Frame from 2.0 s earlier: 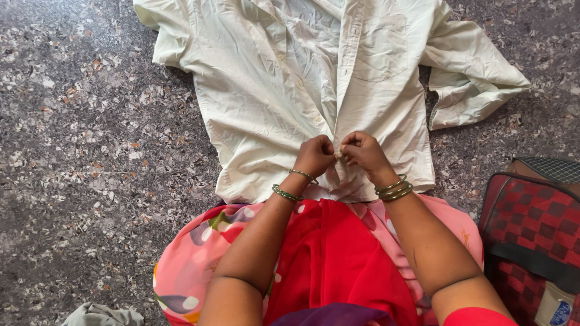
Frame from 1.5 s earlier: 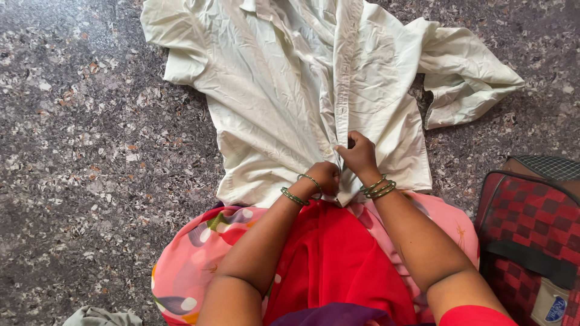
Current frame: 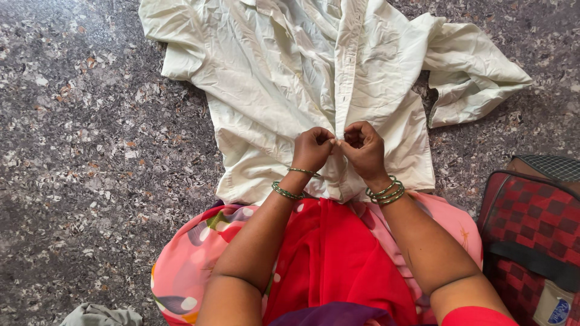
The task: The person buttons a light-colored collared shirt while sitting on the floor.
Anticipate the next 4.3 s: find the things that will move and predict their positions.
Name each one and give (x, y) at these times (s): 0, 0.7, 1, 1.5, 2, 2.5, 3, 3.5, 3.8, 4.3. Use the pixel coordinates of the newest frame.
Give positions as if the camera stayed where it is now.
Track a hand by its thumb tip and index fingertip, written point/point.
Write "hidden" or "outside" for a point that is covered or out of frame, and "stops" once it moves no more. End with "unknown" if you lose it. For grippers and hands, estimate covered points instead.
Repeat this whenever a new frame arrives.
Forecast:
pale green collared shirt: (315, 92) (314, 93) (315, 92) (315, 92) (315, 95) (321, 107) stops
left hand: (333, 140)/(333, 140) (333, 141)/(332, 141) (332, 143)/(326, 145) (328, 144)/(322, 148) (330, 149)/(324, 145) (328, 182)/(326, 179) (323, 148)/(322, 147) (320, 150)/(320, 149) (330, 144)/(327, 142) (327, 143)/(326, 140)
right hand: (338, 141)/(347, 130) (337, 144)/(341, 130) (335, 146)/(337, 133) (334, 146)/(331, 141) (340, 145)/(339, 143) (337, 138)/(343, 140) (338, 151)/(340, 149) (337, 149)/(339, 139) (334, 144)/(347, 133) (335, 145)/(343, 136)

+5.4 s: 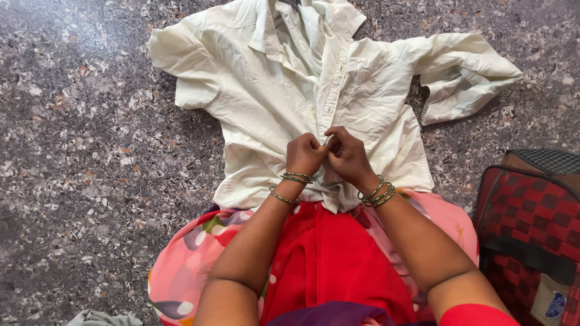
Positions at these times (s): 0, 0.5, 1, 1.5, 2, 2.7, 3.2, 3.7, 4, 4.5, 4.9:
left hand: (323, 146)/(316, 151) (329, 149)/(322, 148) (332, 164)/(324, 160) (336, 194)/(331, 191) (316, 146)/(316, 142) (316, 146)/(315, 143) (326, 140)/(323, 140) (327, 142)/(326, 140) (325, 143)/(324, 140) (327, 145)/(322, 145) (323, 144)/(318, 145)
right hand: (329, 151)/(328, 135) (337, 145)/(336, 139) (332, 145)/(336, 143) (340, 135)/(340, 131) (338, 142)/(341, 131) (337, 141)/(346, 131) (342, 139)/(353, 135) (333, 145)/(341, 143) (338, 146)/(340, 139) (327, 151)/(331, 138) (330, 148)/(334, 139)

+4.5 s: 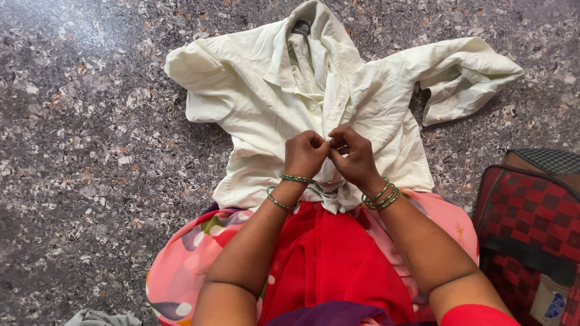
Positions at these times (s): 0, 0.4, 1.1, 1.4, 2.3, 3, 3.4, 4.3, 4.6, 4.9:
left hand: (328, 143)/(323, 143) (324, 142)/(319, 143) (321, 142)/(312, 137) (328, 141)/(319, 135) (324, 152)/(322, 150) (319, 145)/(320, 141) (317, 133)/(315, 136) (329, 141)/(325, 145) stops
right hand: (328, 150)/(332, 136) (331, 146)/(336, 137) (331, 146)/(329, 141) (340, 140)/(339, 137) (339, 138)/(344, 139) (329, 148)/(336, 145) (340, 137)/(351, 132) (334, 143)/(341, 143) stops

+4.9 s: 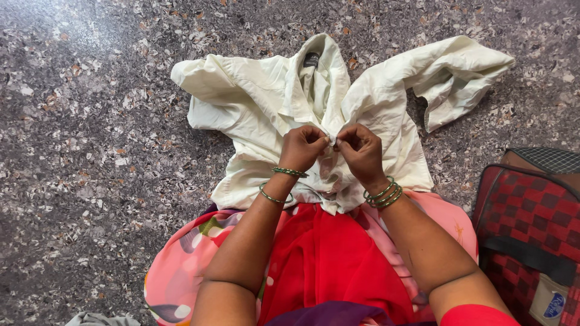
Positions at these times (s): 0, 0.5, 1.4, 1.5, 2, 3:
left hand: (328, 138)/(324, 142) (330, 141)/(326, 142) (326, 139)/(326, 143) (326, 139)/(326, 144) (332, 141)/(329, 144) outside
right hand: (336, 140)/(340, 139) (330, 143)/(336, 129) (333, 143)/(335, 133) (334, 143)/(335, 134) (339, 140)/(342, 129) (351, 124)/(355, 118)

